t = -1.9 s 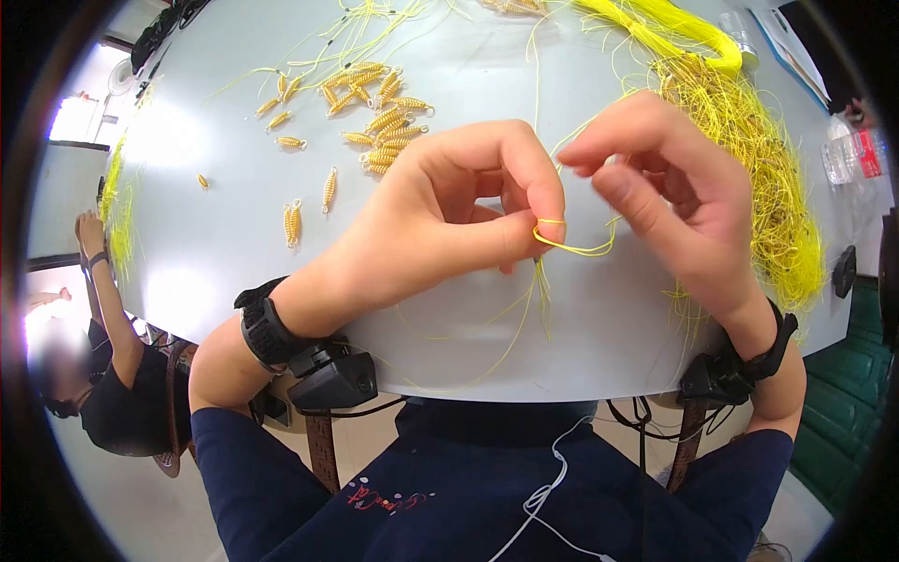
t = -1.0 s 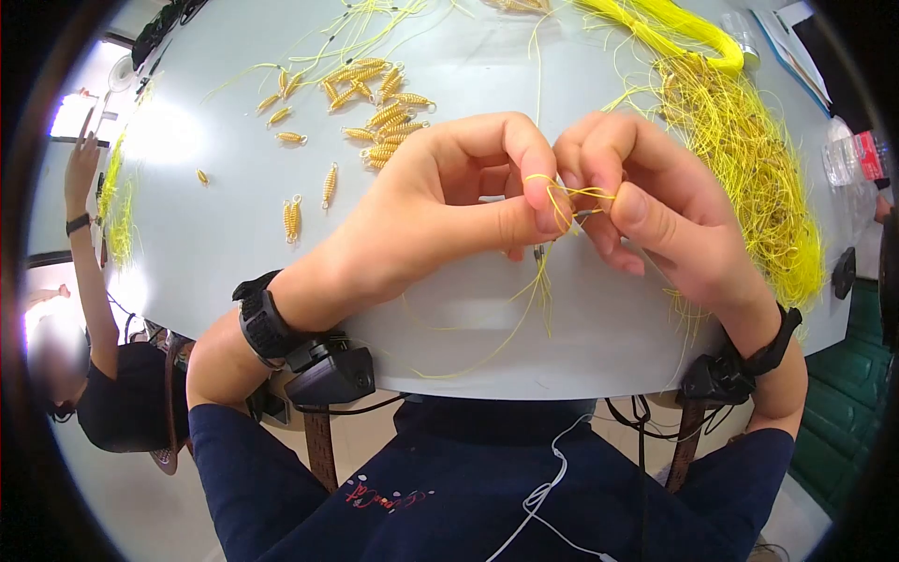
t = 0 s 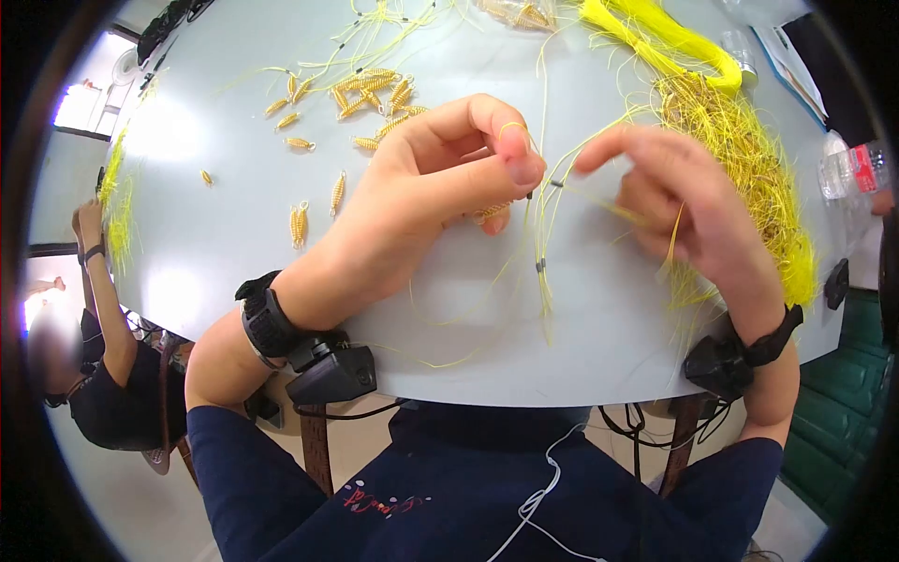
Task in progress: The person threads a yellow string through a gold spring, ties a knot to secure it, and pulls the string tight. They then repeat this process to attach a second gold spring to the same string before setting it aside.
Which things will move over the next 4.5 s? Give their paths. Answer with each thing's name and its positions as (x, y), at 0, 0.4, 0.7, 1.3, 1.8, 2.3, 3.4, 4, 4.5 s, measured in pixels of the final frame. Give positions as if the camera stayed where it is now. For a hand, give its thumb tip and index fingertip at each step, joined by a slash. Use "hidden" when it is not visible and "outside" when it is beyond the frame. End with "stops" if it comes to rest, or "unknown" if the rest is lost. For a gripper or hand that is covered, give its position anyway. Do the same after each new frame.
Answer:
gold spring: (490, 212) (495, 229) (499, 243) (506, 268) (520, 257) hidden hidden (503, 237) (498, 210)
yellow string with dark bead: (565, 185) (577, 216) (580, 218) (530, 240) (560, 227) (564, 255) (616, 241) (576, 223) (566, 218)
left hand: (537, 165)/(511, 160) (561, 210)/(568, 184) (565, 243)/(574, 217) (558, 245)/(534, 244) (558, 237)/(531, 243) (555, 253)/(554, 256) (556, 315)/(591, 230) (578, 247)/(545, 272) (573, 242)/(538, 249)
right hand: (647, 134)/(605, 159) (596, 265)/(599, 279) (601, 196)/(602, 227) (614, 178)/(592, 187) (595, 236)/(599, 225) (629, 250)/(621, 229) (753, 95)/(735, 75) (584, 259)/(593, 272) (587, 241)/(592, 240)

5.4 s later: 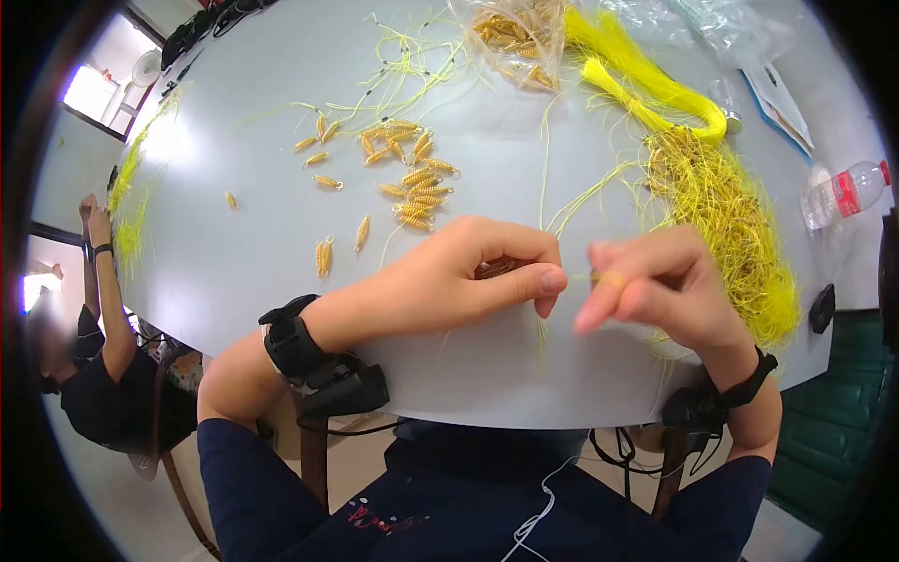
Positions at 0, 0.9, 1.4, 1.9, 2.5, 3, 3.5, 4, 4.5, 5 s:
gold spring: (499, 267) (544, 271) (570, 273) (565, 258) (563, 249) (531, 193) (517, 178) (505, 126) hidden hidden
yellow string with dark bead: (590, 277) (601, 346) (614, 240) (594, 231) (585, 246) (589, 217) (563, 214) (541, 189) hidden hidden
left hand: (565, 283)/(545, 306) (562, 369)/(492, 374) (569, 294)/(586, 284) (560, 287)/(555, 264) (554, 264)/(550, 253) (533, 207)/(533, 195) (526, 194)/(522, 172) (472, 126)/(481, 117) (790, 117)/(788, 92) (671, 99)/(661, 88)
right hand: (603, 301)/(586, 312) (642, 348)/(656, 337) (678, 199)/(675, 224) (589, 244)/(578, 224) (584, 258)/(587, 249) (592, 252)/(552, 202) (596, 247)/(561, 205) (579, 309)/(551, 312) (572, 306)/(542, 311) (565, 306)/(536, 308)

